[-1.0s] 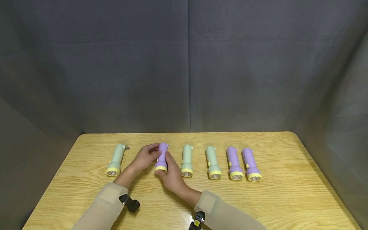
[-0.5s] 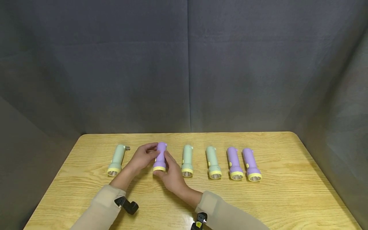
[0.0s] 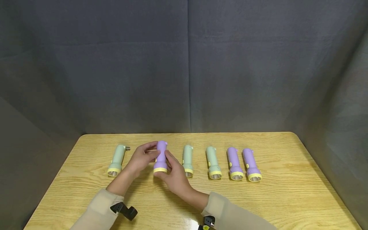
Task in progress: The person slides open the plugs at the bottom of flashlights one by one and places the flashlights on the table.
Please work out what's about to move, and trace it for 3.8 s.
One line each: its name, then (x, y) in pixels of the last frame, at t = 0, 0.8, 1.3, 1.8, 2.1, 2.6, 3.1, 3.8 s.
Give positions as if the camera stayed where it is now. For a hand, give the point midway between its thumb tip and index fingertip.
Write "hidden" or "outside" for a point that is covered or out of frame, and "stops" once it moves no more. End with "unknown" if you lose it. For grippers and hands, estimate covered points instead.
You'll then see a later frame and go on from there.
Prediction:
purple flashlight: (161, 157) (167, 159) (176, 160) (186, 162) (188, 161) (189, 160) (190, 159) (192, 161)
left hand: (161, 145) (166, 146) (175, 147) (184, 148) (186, 147) (187, 146) (188, 145) (190, 146)
right hand: (163, 157) (168, 160) (178, 161) (187, 163) (189, 162) (191, 159) (195, 153) (197, 148)

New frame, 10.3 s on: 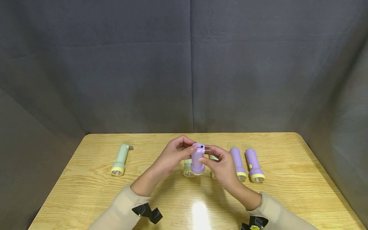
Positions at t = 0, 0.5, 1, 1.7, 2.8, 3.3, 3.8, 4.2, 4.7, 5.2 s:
purple flashlight: (198, 159) (198, 161) (198, 161) (197, 162) (193, 153) (193, 153) (195, 151) (190, 151) (180, 152) (168, 153)
left hand: (197, 145) (196, 147) (196, 148) (195, 146) (190, 136) (190, 138) (192, 141) (187, 141) (178, 142) (168, 144)
right hand: (200, 151) (200, 151) (200, 151) (200, 150) (196, 157) (196, 158) (198, 154) (192, 153) (183, 153) (172, 154)

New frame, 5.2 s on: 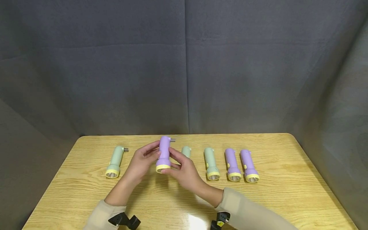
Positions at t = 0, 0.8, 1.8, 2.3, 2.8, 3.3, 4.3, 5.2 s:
purple flashlight: (164, 155) (151, 160) (143, 164) (141, 165) (141, 164) (139, 162) stops
left hand: (163, 145) (150, 150) (143, 155) (141, 155) (140, 154) (139, 154) stops
right hand: (168, 155) (154, 159) (147, 162) (145, 163) (144, 163) (143, 162) stops

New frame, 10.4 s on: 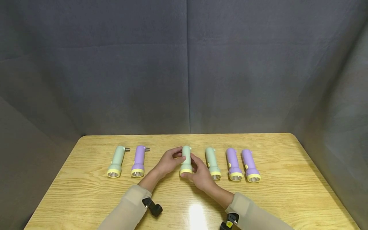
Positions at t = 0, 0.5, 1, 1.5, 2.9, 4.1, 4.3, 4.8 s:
light green flashlight: (186, 161) (185, 161) (185, 162) (188, 164) (193, 163) stops
left hand: (186, 150) (184, 150) (184, 151) (187, 152) (191, 150) (192, 154) stops
right hand: (187, 160) (185, 159) (185, 161) (188, 163) (199, 154) (197, 155) stops

